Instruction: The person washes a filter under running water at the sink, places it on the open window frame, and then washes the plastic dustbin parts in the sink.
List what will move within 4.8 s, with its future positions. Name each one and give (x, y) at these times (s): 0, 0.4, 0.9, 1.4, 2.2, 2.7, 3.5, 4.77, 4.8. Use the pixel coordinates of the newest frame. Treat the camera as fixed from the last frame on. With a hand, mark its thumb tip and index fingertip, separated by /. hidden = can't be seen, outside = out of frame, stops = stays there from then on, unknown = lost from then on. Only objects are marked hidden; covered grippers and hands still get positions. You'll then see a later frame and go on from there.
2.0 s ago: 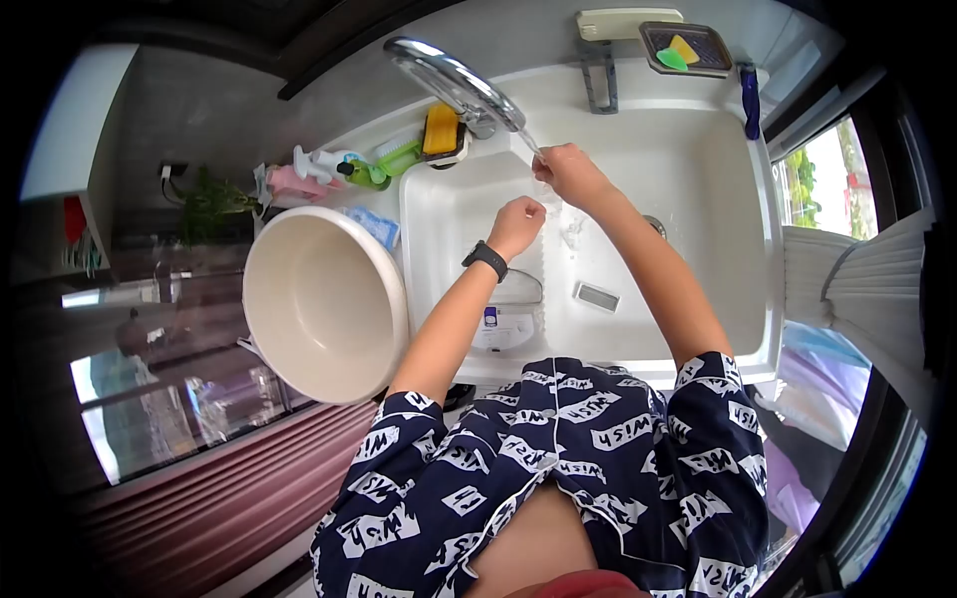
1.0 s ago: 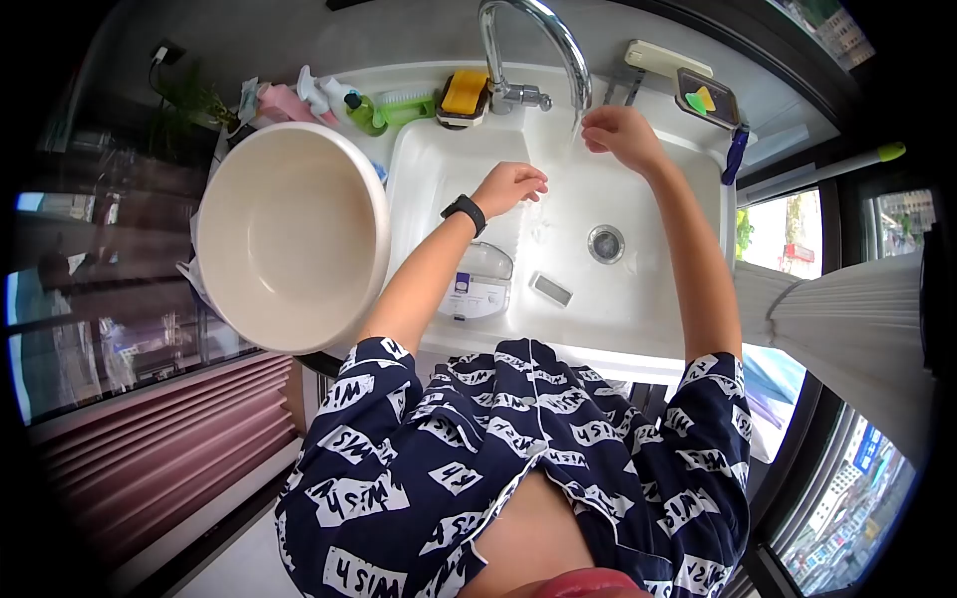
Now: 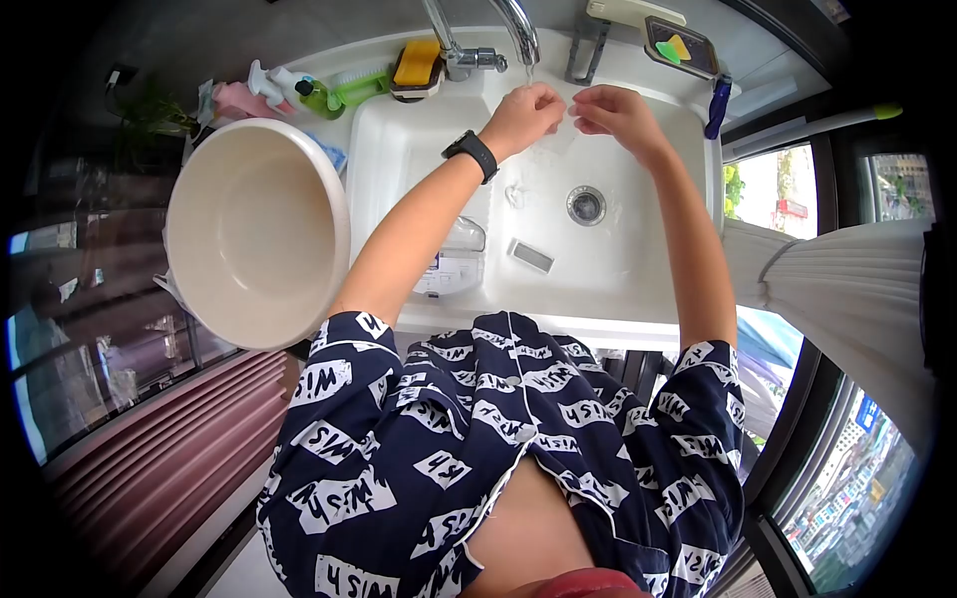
left hand: (561, 106)/(558, 109) (557, 96)/(566, 93) (558, 101)/(572, 94) (549, 117)/(551, 113) (489, 101)/(493, 92) (562, 107)/(559, 113) (493, 204)/(508, 193) (515, 221)/(525, 216) (517, 221)/(526, 216)
right hand: (583, 106)/(577, 102) (584, 105)/(579, 102) (594, 111)/(585, 106) (557, 118)/(556, 111) (487, 82)/(488, 82) (573, 100)/(568, 99) (591, 192)/(586, 188) (654, 78)/(667, 72) (653, 78)/(670, 72)

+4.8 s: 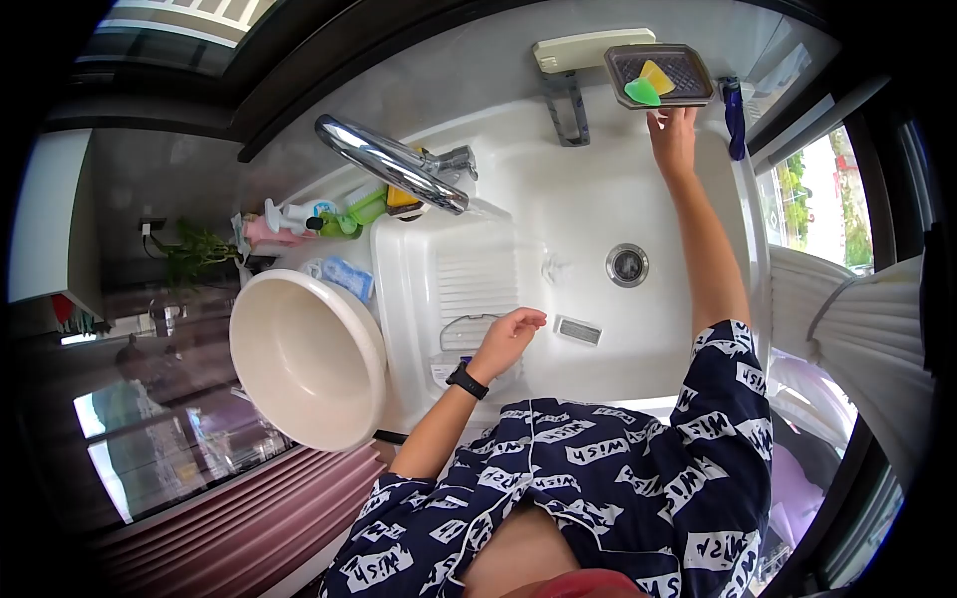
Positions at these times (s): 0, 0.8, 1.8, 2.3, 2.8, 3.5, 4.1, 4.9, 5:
rectangular pleated filter: (577, 330) (577, 330) (577, 330) (577, 330) (577, 330) (577, 330) (575, 328) (519, 219) (526, 218)
small thin translucent filter pad: hidden (657, 117) (649, 146) (517, 209) (458, 271) hidden hidden hidden hidden
left hand: (533, 327)/(543, 317) (517, 342)/(528, 331) (515, 339)/(524, 329) (510, 346)/(519, 334) (500, 359)/(509, 347) (464, 391)/(470, 377) (466, 396)/(474, 384) (503, 215)/(493, 201) (514, 209)/(509, 198)
right hand: (650, 113)/(666, 98) (649, 116)/(659, 109) (641, 145)/(640, 138) (527, 207)/(524, 202) (466, 274)/(456, 271) (452, 277)/(450, 250) (580, 355)/(582, 327) (529, 252)/(540, 223) (536, 252)/(546, 221)

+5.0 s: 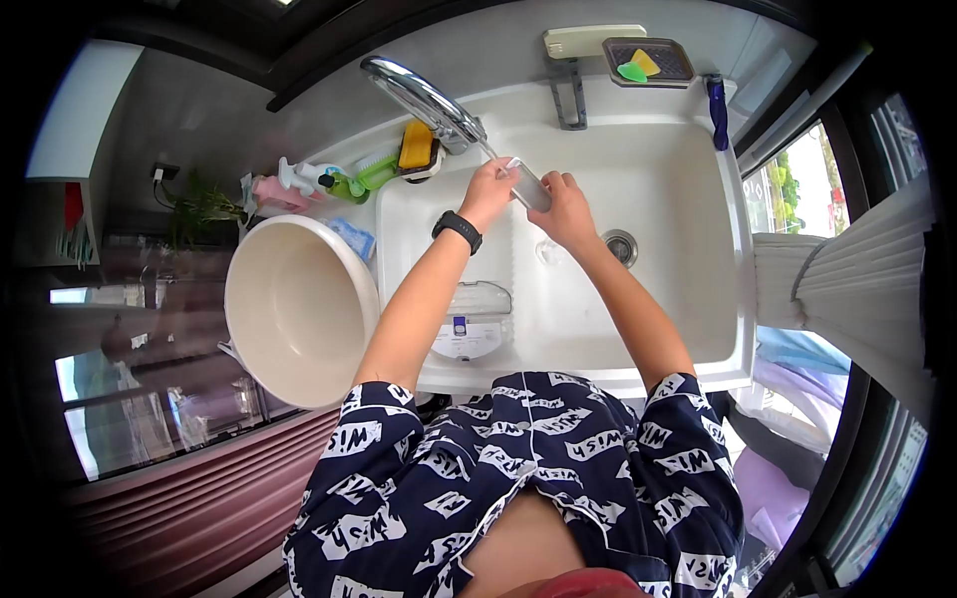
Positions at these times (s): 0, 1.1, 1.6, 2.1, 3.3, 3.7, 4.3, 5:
rectangular pleated filter: (526, 184) (535, 199) (535, 197) (542, 219) (577, 282) (562, 229) (538, 184) (539, 177)
left hand: (517, 169)/(513, 163) (504, 184)/(515, 183) (502, 185)/(512, 183) (506, 209)/(518, 205) (527, 274)/(534, 249) (522, 225)/(531, 214) (500, 173)/(505, 165) (506, 176)/(506, 144)
right hand: (535, 210)/(545, 183) (554, 212)/(559, 196) (550, 212)/(557, 198) (564, 231)/(569, 216) (606, 298)/(619, 263) (570, 239)/(582, 223) (553, 187)/(561, 181) (563, 181)/(567, 160)

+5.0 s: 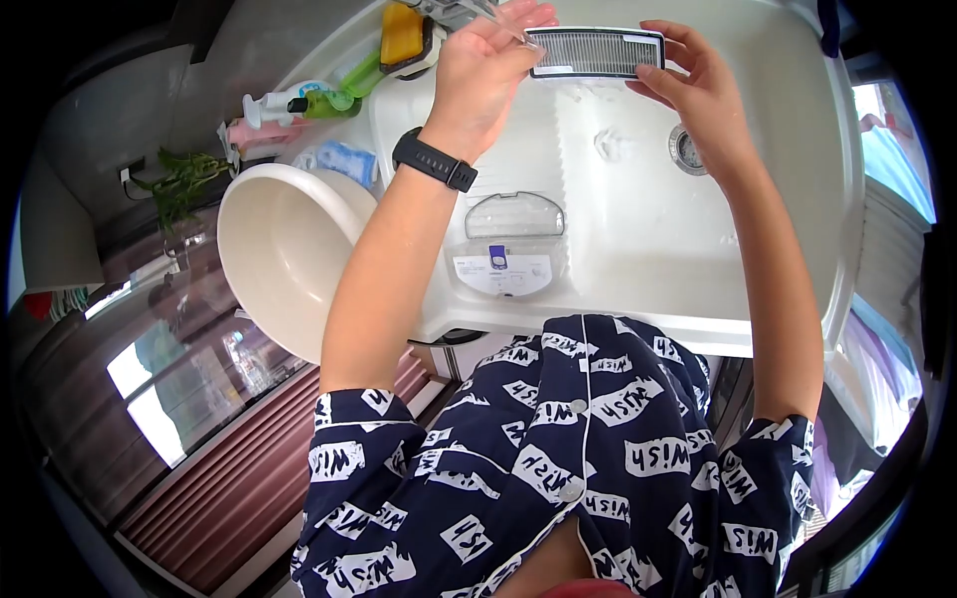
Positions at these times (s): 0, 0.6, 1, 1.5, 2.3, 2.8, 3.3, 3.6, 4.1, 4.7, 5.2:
rectangular pleated filter: (594, 52) (586, 53) (583, 53) (569, 54) (527, 64) (527, 73) (532, 77) (553, 67) (548, 54) (536, 49) (529, 56)
left hand: (538, 54)/(530, 4) (547, 60)/(544, 14) (555, 79)/(546, 21) (534, 84)/(525, 32) (516, 72)/(510, 40) (520, 68)/(515, 72) (546, 101)/(525, 41) (568, 93)/(547, 30) (567, 76)/(539, 3) (534, 6)/(554, 6) (526, 14)/(549, 10)
right hand: (639, 60)/(640, 27) (644, 43)/(648, 12) (632, 61)/(639, 26) (607, 57)/(613, 24) (555, 67)/(560, 26) (552, 32)/(549, 36) (577, 51)/(560, 52) (610, 124)/(605, 99) (621, 168)/(613, 153) (624, 156)/(612, 140) (637, 148)/(624, 128)

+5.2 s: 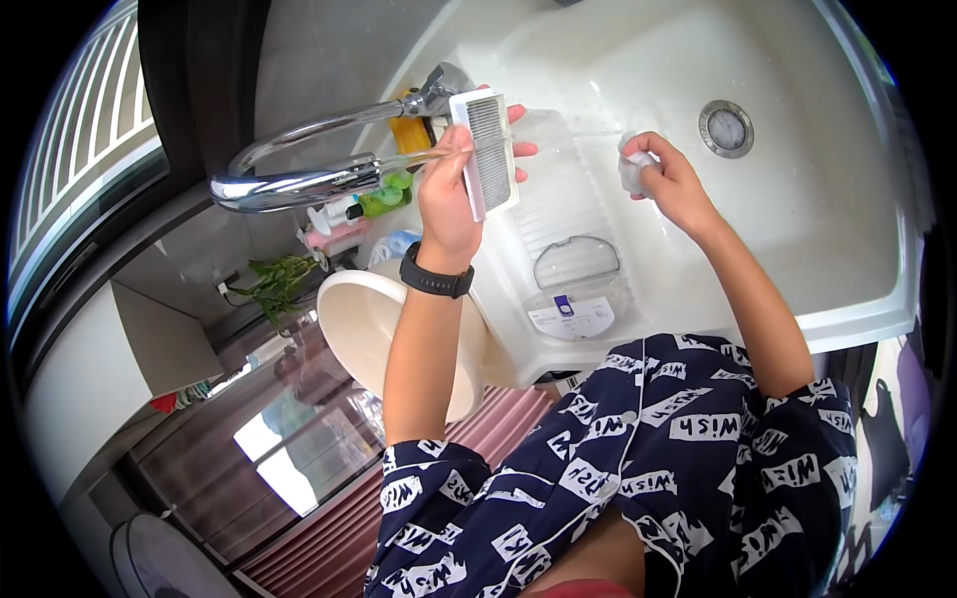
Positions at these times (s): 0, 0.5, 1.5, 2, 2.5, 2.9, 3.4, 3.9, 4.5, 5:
rectangular pleated filter: (486, 152) (504, 161) (507, 167) (503, 154) (480, 142) (515, 142) (548, 144) (508, 139) (515, 143) (496, 141)
crumpled white wipe: (636, 167) (646, 161) (598, 158) (506, 122) (478, 119) (558, 109) (507, 108) (538, 172) (586, 140) (576, 150)
left hand: (459, 122)/(488, 92) (488, 134)/(512, 104) (540, 175)/(499, 135) (524, 152)/(500, 130) (506, 148)/(471, 131) (512, 125)/(482, 93) (509, 119)/(528, 94) (482, 128)/(494, 98) (467, 127)/(499, 88) (462, 134)/(475, 93)
right hand: (645, 172)/(626, 156) (654, 172)/(633, 151) (610, 169)/(584, 125) (526, 165)/(497, 142) (491, 127)/(489, 126) (552, 101)/(545, 90) (522, 118)/(518, 105) (555, 179)/(541, 170) (584, 126)/(586, 112) (578, 135)/(574, 123)

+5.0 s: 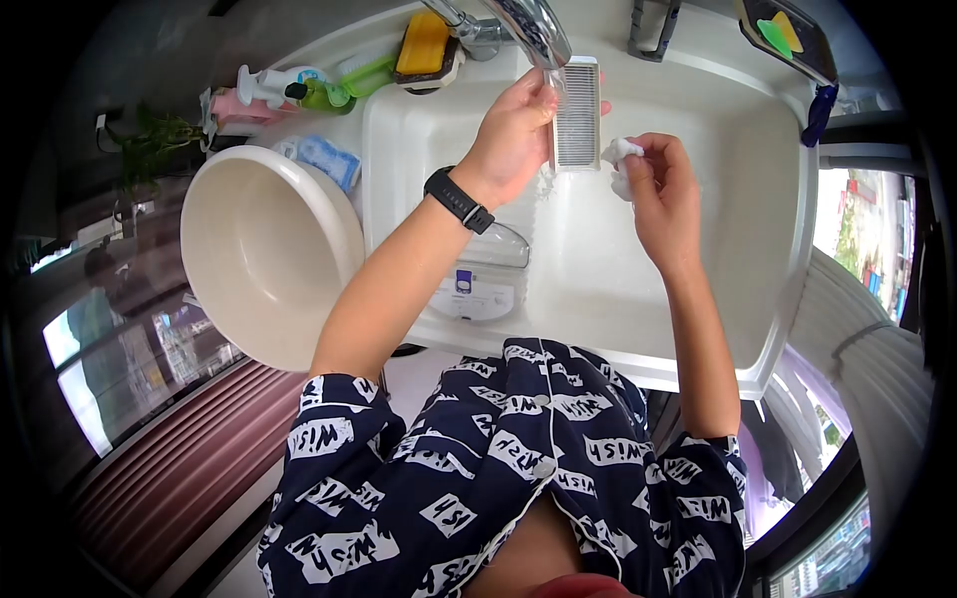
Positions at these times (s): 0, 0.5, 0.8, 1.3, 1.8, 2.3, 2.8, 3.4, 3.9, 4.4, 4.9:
rectangular pleated filter: (576, 115) (575, 121) (556, 103) (537, 86) (597, 87) (525, 126) (479, 157) (562, 141) (566, 116) (562, 105) (590, 127)
crumpled white wipe: (622, 164) (615, 140) (565, 136) (582, 135) (599, 135) (548, 127) (530, 118) (559, 113) (597, 133) (630, 153) (659, 173)
left hand: (562, 90)/(585, 71) (558, 102)/(581, 82) (542, 86)/(559, 65) (524, 79)/(538, 59) (572, 74)/(584, 54) (526, 125)/(506, 90) (471, 154)/(449, 124) (530, 106)/(554, 100) (540, 89)/(562, 88) (538, 93)/(558, 88) (579, 103)/(576, 85)
right hand: (633, 156)/(633, 146) (624, 130)/(619, 117) (574, 148)/(569, 135) (547, 97)/(551, 90) (608, 128)/(607, 116) (560, 117)/(558, 103) (528, 111)/(525, 97) (566, 131)/(561, 115) (562, 123)/(564, 111) (560, 121)/(564, 107) (672, 168)/(677, 158)

